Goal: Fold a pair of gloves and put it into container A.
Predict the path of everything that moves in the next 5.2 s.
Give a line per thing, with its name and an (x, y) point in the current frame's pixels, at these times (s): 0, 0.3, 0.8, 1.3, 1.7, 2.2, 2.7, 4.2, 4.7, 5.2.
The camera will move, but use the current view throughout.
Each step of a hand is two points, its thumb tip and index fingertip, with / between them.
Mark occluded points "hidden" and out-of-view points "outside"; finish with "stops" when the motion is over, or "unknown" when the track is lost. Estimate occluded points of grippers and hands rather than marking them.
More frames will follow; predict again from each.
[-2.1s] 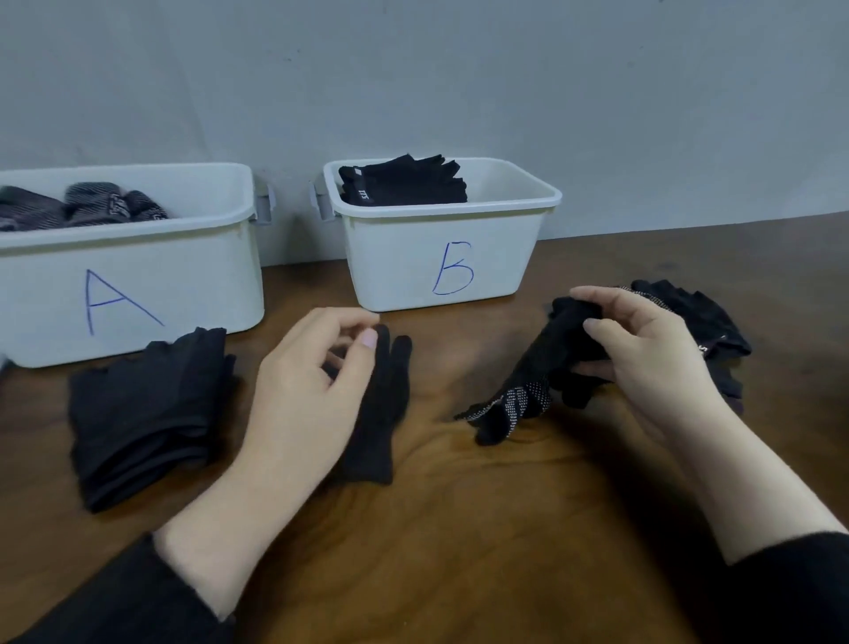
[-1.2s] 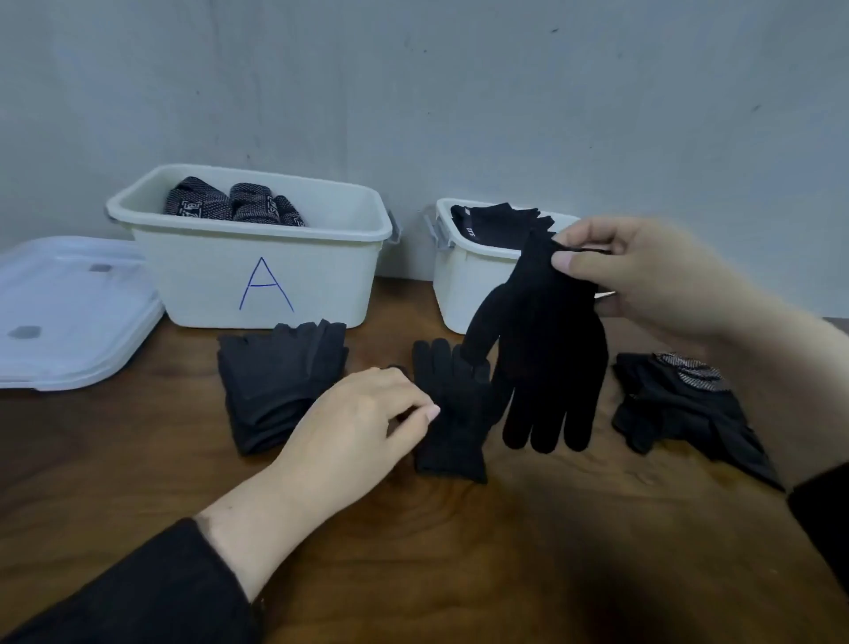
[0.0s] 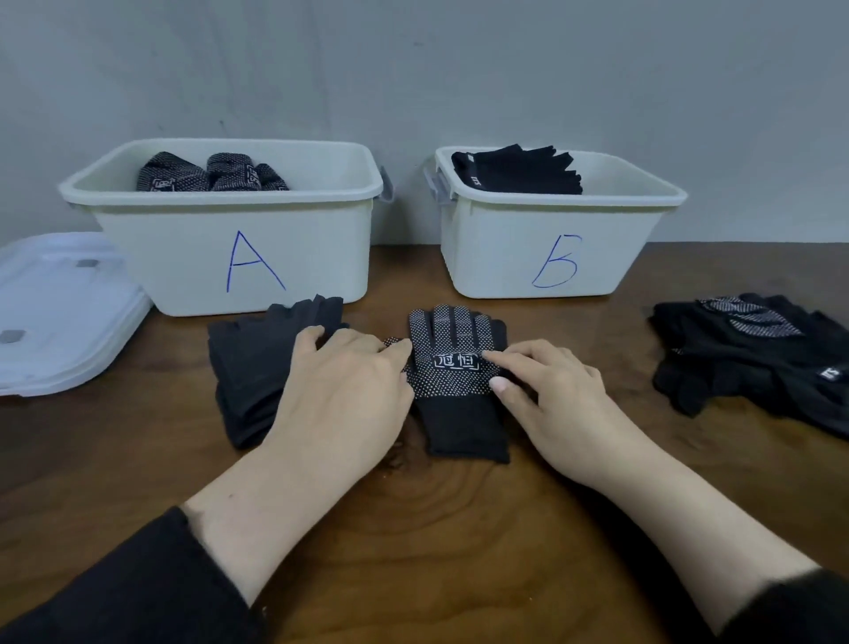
black knit glove with dotted palm: (456, 377) (457, 376) (463, 380) (464, 380) (463, 381) (462, 376) (463, 373) (463, 357) (472, 373) (467, 369)
left hand: (396, 375)/(394, 368) (387, 379)/(391, 379) (401, 376)/(406, 368) (440, 383)/(420, 362) (455, 411)/(450, 386) (475, 434)/(467, 410) (466, 411)/(449, 414) (438, 400)/(437, 376) (444, 384)/(452, 382) (446, 369)/(438, 335)
right hand: (495, 377)/(478, 349) (498, 368)/(477, 356) (508, 377)/(492, 357) (495, 367)/(491, 334) (489, 401)/(475, 381) (478, 446)/(471, 422) (475, 445)/(472, 413) (486, 390)/(468, 367) (499, 388)/(499, 397) (493, 368)/(490, 359)

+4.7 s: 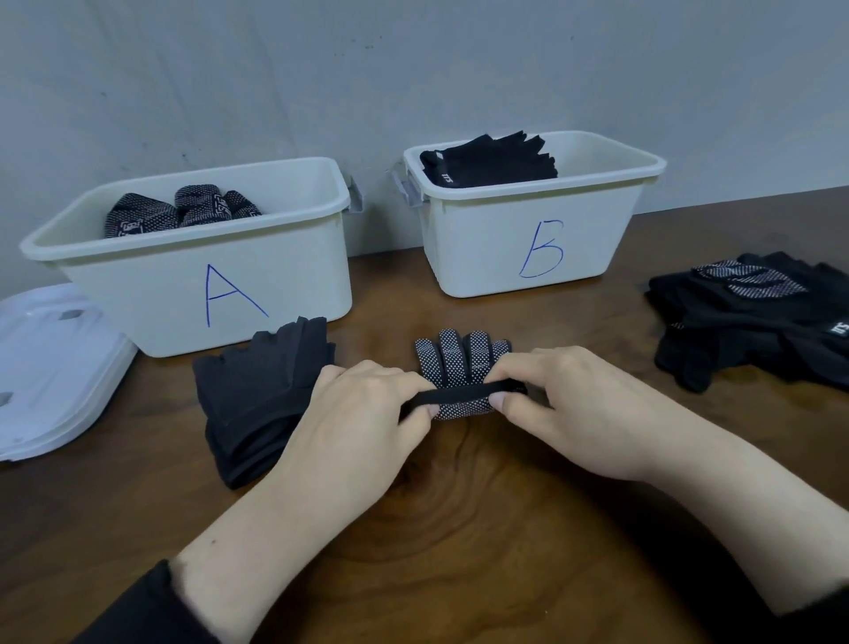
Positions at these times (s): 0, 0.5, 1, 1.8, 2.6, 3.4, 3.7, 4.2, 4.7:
black knit glove with dotted palm: hidden hidden hidden (473, 397) (502, 406) (230, 144) (245, 160) (278, 213) (278, 213)
black knit glove with dotted palm: (463, 378) (460, 374) (463, 373) (472, 392) (511, 406) (272, 151) (276, 164) (310, 206) (310, 206)
left hand: (435, 394)/(444, 391) (436, 377)/(424, 343) (439, 408)/(427, 375) (439, 374)/(443, 337) (453, 390)/(442, 411) (98, 258)/(107, 238) (97, 253)/(106, 233) (102, 253)/(109, 234) (314, 264)/(335, 244)
right hand: (491, 391)/(493, 400) (485, 369)/(481, 361) (479, 402)/(457, 355) (497, 368)/(478, 371) (473, 403)/(457, 391) (241, 137)/(237, 136) (262, 152)/(256, 145) (259, 164)/(285, 171) (402, 251)/(404, 271)

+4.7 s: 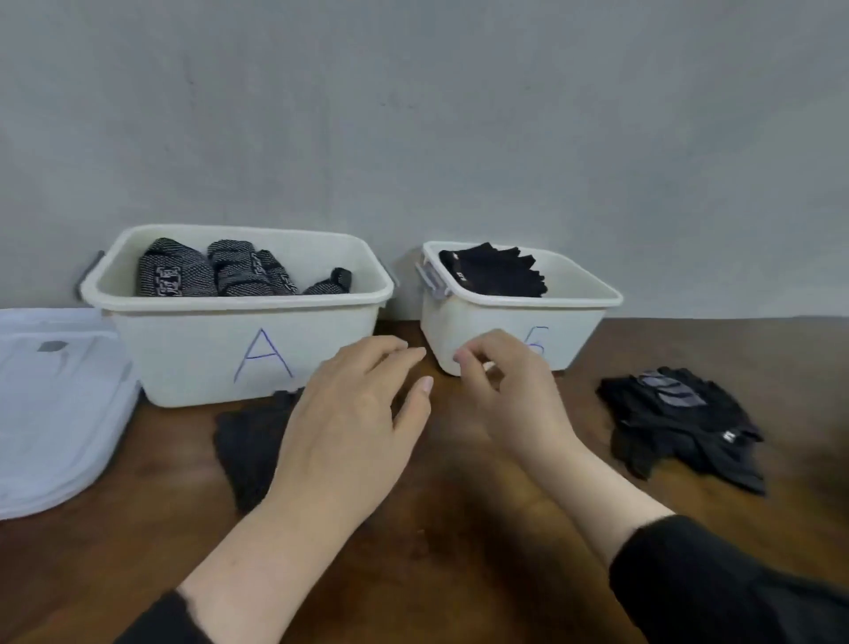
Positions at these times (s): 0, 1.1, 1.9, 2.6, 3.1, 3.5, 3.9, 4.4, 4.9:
black knit glove with dotted palm: (667, 389) (673, 393) (616, 426) (514, 346) (521, 458) (507, 452) (523, 445) stops
black knit glove with dotted palm: hidden (680, 435) (680, 435) (680, 435) (680, 435) (680, 435) (680, 435) (671, 435) (676, 407)
left hand: (422, 369)/(420, 346) (620, 454)/(611, 429) (595, 408)/(601, 417) (507, 297)/(521, 297) (492, 492)/(507, 469) (511, 509)/(507, 486) (580, 504)/(574, 499) (637, 474)/(633, 460) (612, 435)/(601, 403)
right hand: (460, 353)/(458, 369) (669, 407)/(669, 406) (659, 377)/(642, 390) (627, 400)/(607, 417) (561, 465)/(540, 455) (535, 493)/(516, 502) (643, 405)/(627, 409) (680, 415)/(689, 418) (689, 386)/(686, 393)

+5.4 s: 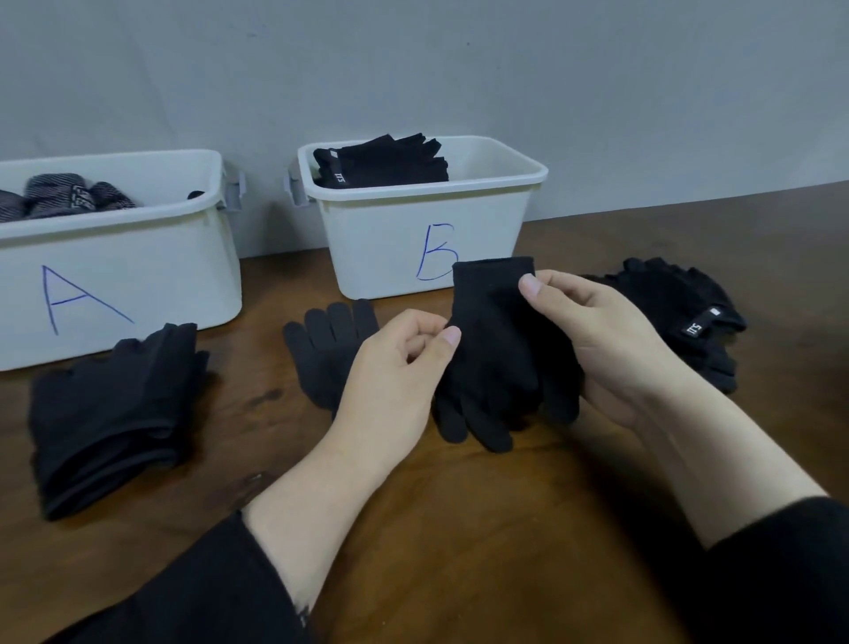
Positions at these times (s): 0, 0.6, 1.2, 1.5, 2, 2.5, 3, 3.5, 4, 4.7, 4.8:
black knit glove with dotted palm: (332, 352) (354, 376) (294, 417) (294, 417) hidden hidden hidden hidden hidden hidden hidden
black knit glove with dotted palm: (501, 352) (488, 374) (400, 330) (300, 207) (324, 391) (339, 390) (335, 393) (346, 379) (343, 376) (338, 383) (338, 387)
left hand: (452, 325)/(462, 333) (364, 420)/(368, 403) (267, 390)/(284, 361) (214, 373)/(234, 340) (312, 416)/(323, 411) (343, 469)/(344, 461) (336, 439)/(340, 445) (337, 397)/(335, 357) (355, 423)/(355, 384) (327, 396)/(337, 388) (323, 391)/(333, 383)
right hand: (525, 283)/(500, 296) (514, 304)/(495, 310) (387, 210)/(388, 229) (338, 111)/(324, 127) (364, 453)/(358, 441) (385, 457)/(381, 436) (366, 473)/(366, 426) (384, 396)/(375, 356) (380, 436)/(365, 377) (385, 399)/(373, 401) (388, 396)/(378, 407)

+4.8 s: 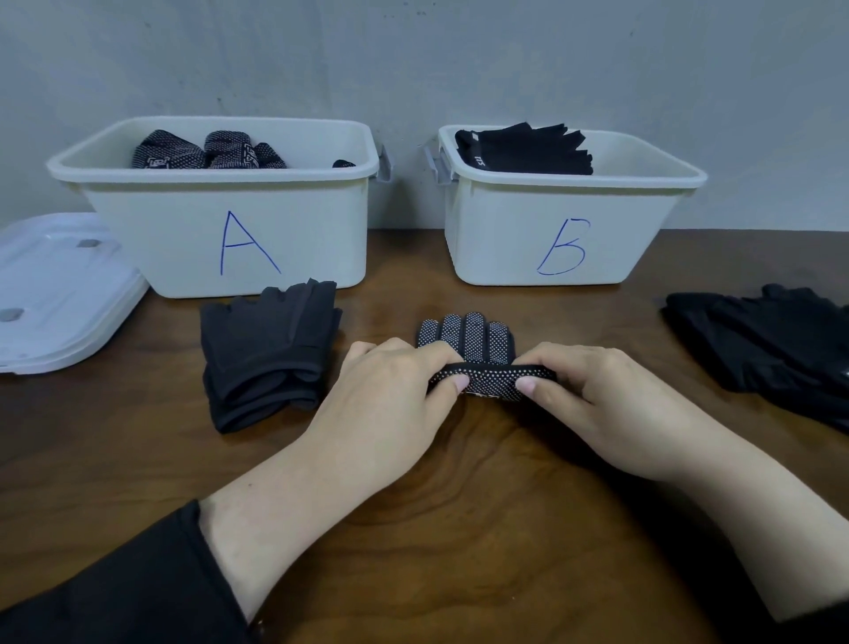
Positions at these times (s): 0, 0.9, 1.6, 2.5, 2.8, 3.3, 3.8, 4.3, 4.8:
black knit glove with dotted palm: hidden hidden hidden (493, 379) (507, 382) (366, 146) (288, 151) (283, 158) (283, 158)
black knit glove with dotted palm: (475, 363) (484, 354) (482, 354) (489, 379) (506, 384) (386, 156) (302, 155) stops
left hand: (461, 364)/(465, 358) (485, 382)/(485, 330) (457, 356)/(465, 335) (458, 348)/(465, 344) (462, 349)/(466, 352) (201, 174)/(213, 143) (183, 188)/(198, 169) (179, 186)/(193, 168) (441, 268)/(465, 239)
right hand: (522, 381)/(508, 390) (497, 372)/(478, 344) (513, 364)/(497, 352) (488, 369)/(467, 347) (488, 384)/(478, 360) (395, 153)/(382, 155) (300, 137)/(316, 135) (301, 90)/(312, 118) (515, 302)/(498, 301)

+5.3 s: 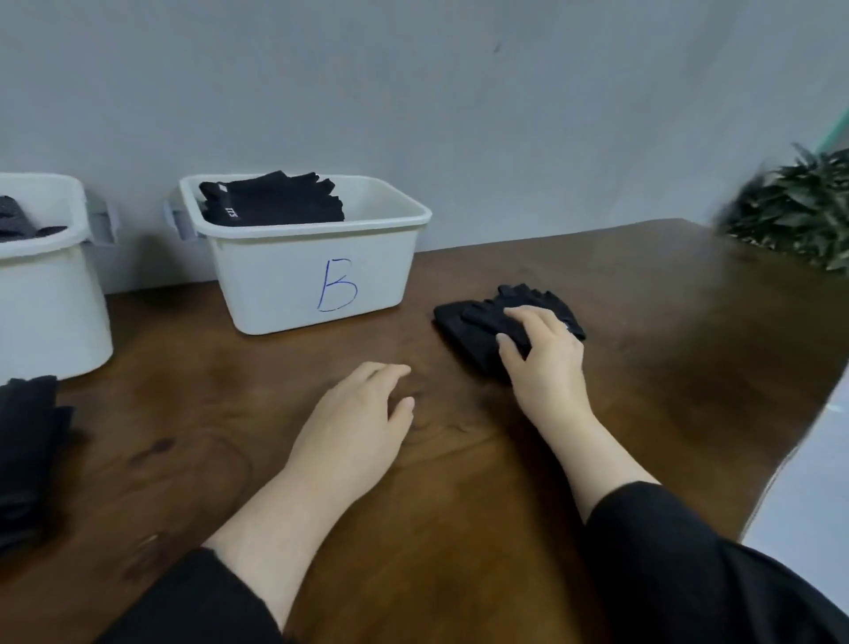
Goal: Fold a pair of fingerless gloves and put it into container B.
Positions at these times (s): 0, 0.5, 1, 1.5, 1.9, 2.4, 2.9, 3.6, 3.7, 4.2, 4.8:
black fingerless glove: (544, 316) (531, 316) (414, 340) (337, 368) (272, 395) (231, 405) (170, 440) (232, 438) (234, 438) (232, 426) hidden
black fingerless glove: (26, 449) (26, 449) (26, 449) (26, 449) (26, 449) outside (43, 306) (318, 352) (323, 350) (344, 302) (252, 403)
left hand: (410, 389)/(410, 356) (399, 383)/(399, 359) (377, 338)/(367, 313) (241, 328)/(279, 332) (53, 456)/(58, 447) (6, 500)/(11, 488) outside/(5, 317) (190, 478)/(236, 437) (189, 481)/(237, 443) (199, 481)/(243, 436) (137, 445)/(179, 419)
right hand: (502, 337)/(507, 312) (534, 319)/(524, 325) (450, 298)/(435, 302) (367, 356)/(368, 341) (288, 406)/(287, 382) (190, 474)/(188, 415) (206, 393)/(190, 348) (341, 345)/(326, 330) (351, 335)/(335, 324) (347, 283)/(322, 275) (222, 478)/(217, 424)

